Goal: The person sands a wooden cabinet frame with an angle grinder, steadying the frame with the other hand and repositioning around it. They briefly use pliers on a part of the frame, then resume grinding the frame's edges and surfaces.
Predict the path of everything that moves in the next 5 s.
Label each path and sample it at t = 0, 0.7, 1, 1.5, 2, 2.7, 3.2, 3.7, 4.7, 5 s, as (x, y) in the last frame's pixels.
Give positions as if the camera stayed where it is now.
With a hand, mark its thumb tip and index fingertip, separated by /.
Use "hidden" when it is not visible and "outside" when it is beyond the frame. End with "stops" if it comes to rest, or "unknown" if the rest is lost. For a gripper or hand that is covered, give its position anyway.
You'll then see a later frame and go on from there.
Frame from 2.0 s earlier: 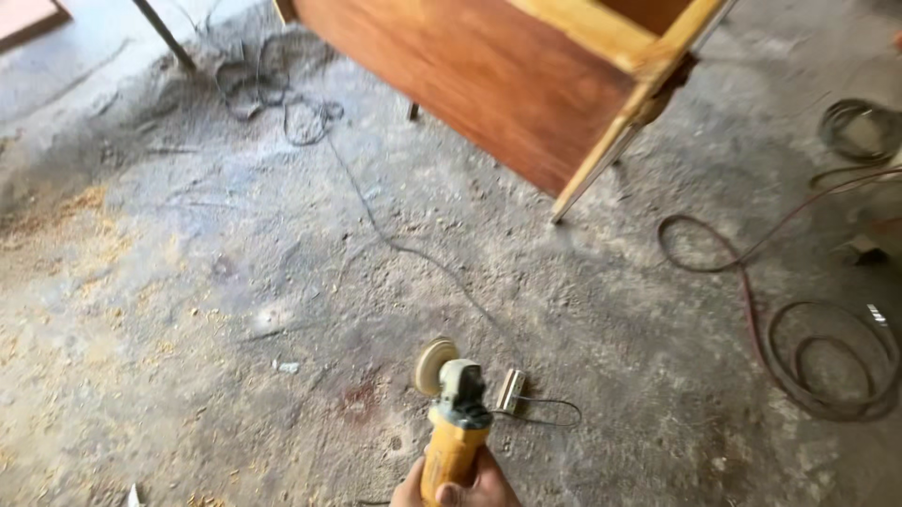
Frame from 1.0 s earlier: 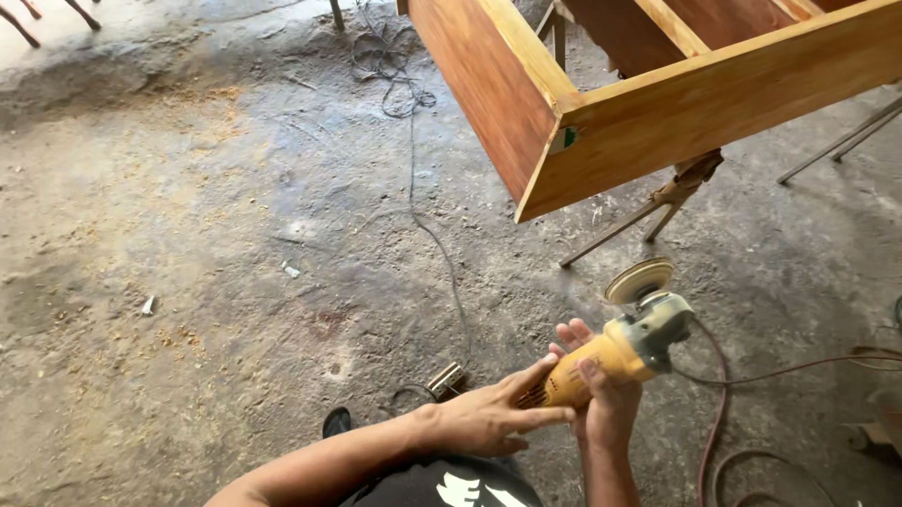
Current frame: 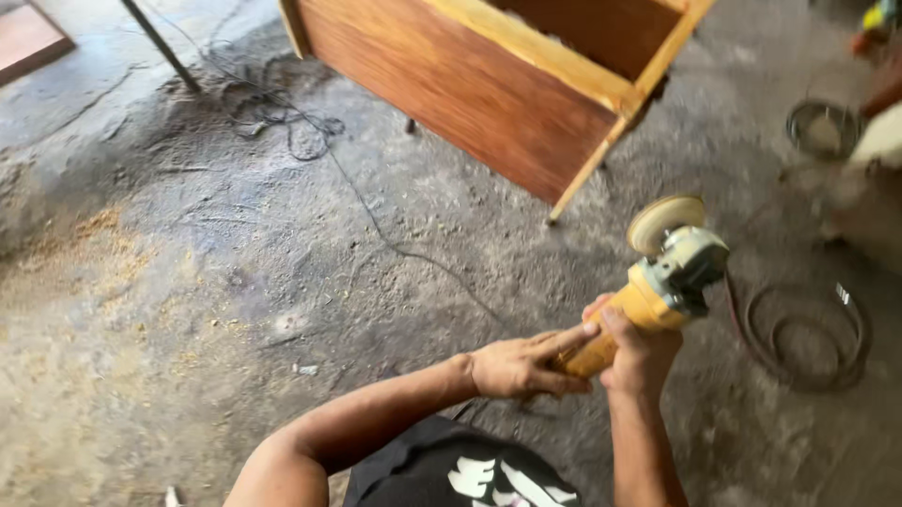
yellow corded angle grinder: (645, 293) (565, 198) (570, 170) (583, 160) (596, 170) (598, 193) (639, 265) (689, 243) (773, 212) (866, 201)
left hand: (554, 395)/(587, 394) (586, 32)/(577, 9) (585, 31)/(575, 14) (585, 16)/(578, 2) (576, 26)/(570, 12) (563, 33)/(571, 7) (556, 128)/(575, 81) (607, 314)/(642, 283) (736, 319)/(691, 252) (828, 294)/(785, 229)
right hand: (611, 311)/(618, 294) (537, 188)/(551, 187) (543, 161)/(561, 158) (556, 152)/(574, 151) (561, 154)/(583, 152) (568, 181)/(584, 183) (616, 256)/(626, 255) (664, 241)/(669, 239) (760, 218)/(751, 212) (860, 203)/(842, 200)

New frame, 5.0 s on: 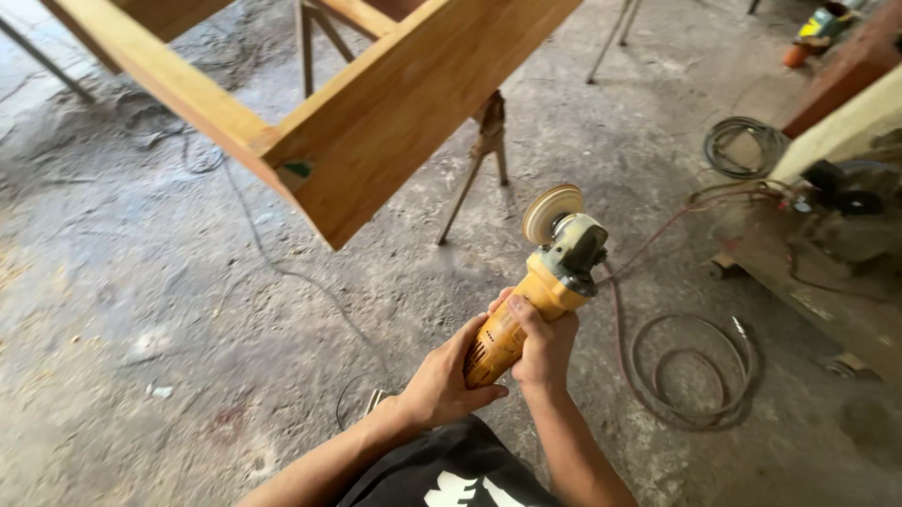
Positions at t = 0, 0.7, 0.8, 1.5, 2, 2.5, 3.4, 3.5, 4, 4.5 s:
yellow corded angle grinder: (544, 290) (666, 190) (660, 169) (561, 36) outside outside outside outside outside outside
left hand: (502, 394)/(482, 313) (595, 288)/(596, 222) (590, 252)/(588, 197) (566, 150)/(560, 96) (551, 53)/(574, 10) outside (516, 35)/(512, 32) (517, 32)/(516, 31) (519, 24)/(514, 19) (519, 19)/(513, 18)
right hand: (517, 298)/(513, 290) (636, 201)/(639, 192) (632, 179)/(634, 172) (552, 50)/(542, 43) outside outside outside outside outside outside

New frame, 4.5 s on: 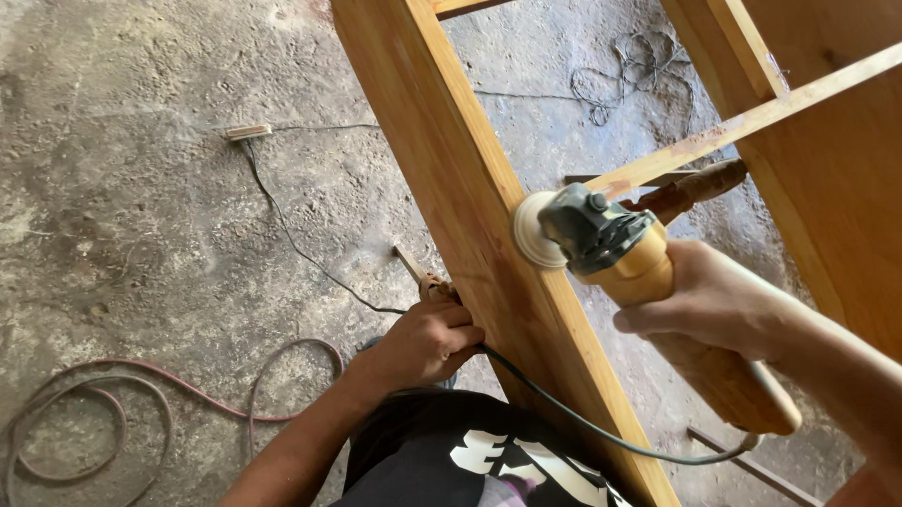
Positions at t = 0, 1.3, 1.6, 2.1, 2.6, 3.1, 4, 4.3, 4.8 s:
yellow corded angle grinder: (641, 282) (729, 233) (661, 268) (679, 255) (703, 245) (690, 255) (717, 244) (795, 193) (694, 275)
left hand: (477, 354)/(479, 342) (480, 343)/(485, 336) (476, 336)/(475, 332) (477, 335)/(477, 331) (478, 334)/(483, 329) (511, 341)/(518, 329) (582, 339)/(552, 332) (581, 347)/(552, 340) (582, 351)/(549, 343)
right hand: (622, 320)/(631, 295) (696, 256)/(701, 249) (632, 305)/(644, 289) (640, 289)/(654, 279) (659, 273)/(669, 267) (662, 292)/(665, 270) (695, 275)/(693, 255) (760, 206)/(760, 207) (682, 308)/(674, 279)

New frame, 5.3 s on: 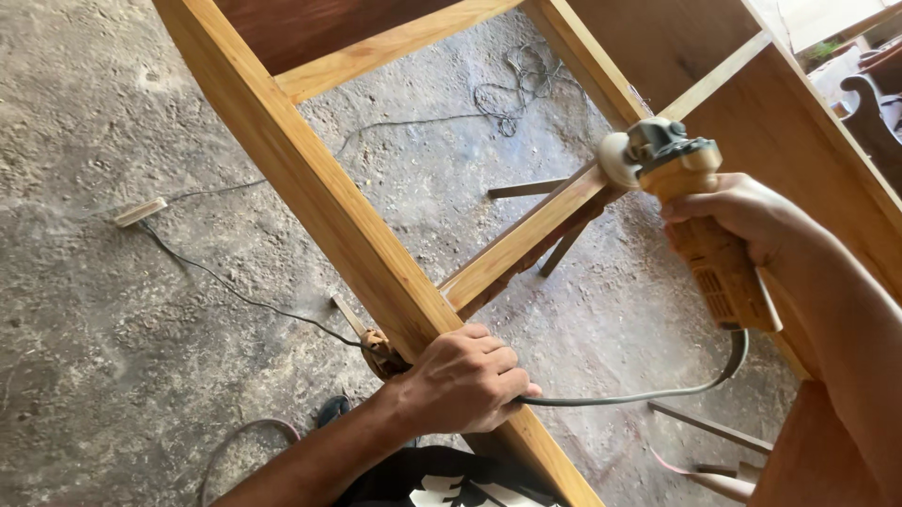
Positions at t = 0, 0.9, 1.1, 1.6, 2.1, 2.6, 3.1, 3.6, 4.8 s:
yellow corded angle grinder: (691, 200) (701, 197) (699, 201) (671, 241) (676, 235) (706, 220) (725, 169) (690, 203) (827, 313)
left hand: (535, 393)/(504, 392) (529, 396)/(509, 395) (527, 396)/(504, 396) (527, 399)/(496, 400) (527, 398)/(498, 397) (530, 397)/(497, 396) (521, 412)/(495, 403) (517, 413)/(497, 399) (555, 266)/(551, 221)
right hand: (668, 216)/(667, 212) (681, 209)/(682, 207) (677, 214)/(679, 215) (649, 266)/(646, 253) (658, 261)/(657, 248) (684, 229)/(682, 226) (707, 171)/(706, 177) (673, 219)/(671, 217) (806, 319)/(798, 306)

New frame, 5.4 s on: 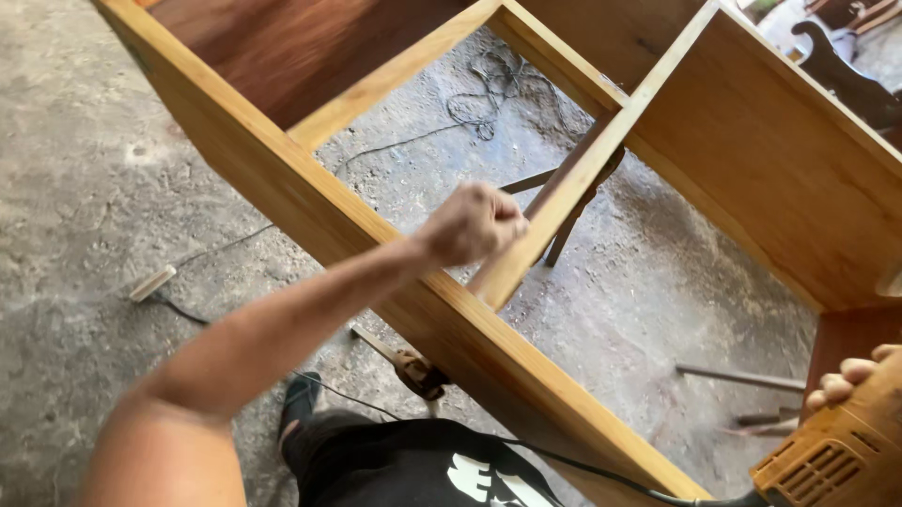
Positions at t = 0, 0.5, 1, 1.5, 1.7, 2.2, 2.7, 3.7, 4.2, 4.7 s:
yellow corded angle grinder: (853, 444) (708, 382) (650, 333) (608, 344) (561, 317) (448, 231) (277, 251) outside outside (60, 105)
left hand: (521, 229)/(507, 246) (466, 417)/(507, 392) (458, 413)/(501, 394) (396, 456)/(468, 333) (425, 404)/(490, 331) (360, 333)/(414, 280) (288, 365)/(284, 306) outside outside (56, 121)/(51, 117)
right hand: outside/(880, 369) (756, 409)/(738, 392) (644, 343)/(642, 337) (595, 343)/(604, 334) (504, 303)/(532, 285) (355, 225)/(379, 202) (202, 303)/(212, 282) outside outside (82, 57)/(92, 15)

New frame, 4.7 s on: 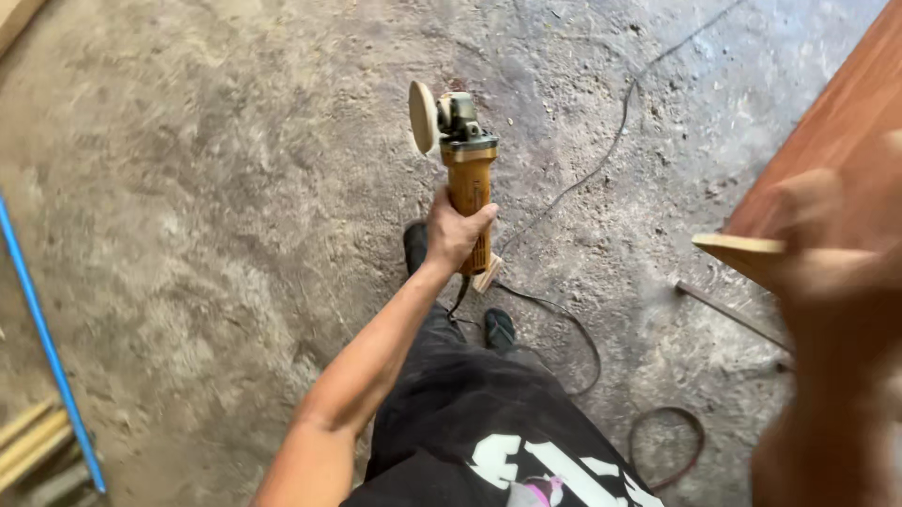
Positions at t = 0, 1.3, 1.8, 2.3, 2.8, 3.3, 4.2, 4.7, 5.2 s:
yellow corded angle grinder: (465, 172) (518, 92) (518, 92) (518, 92) hidden hidden hidden hidden hidden
left hand: (494, 207)/(470, 194) (488, 172)/(475, 154) (477, 10)/(483, 13) outside outside outside outside outside outside
right hand: (689, 212)/(755, 168) (485, 273)/(505, 265) (504, 51)/(529, 29) outside outside outside outside outside outside

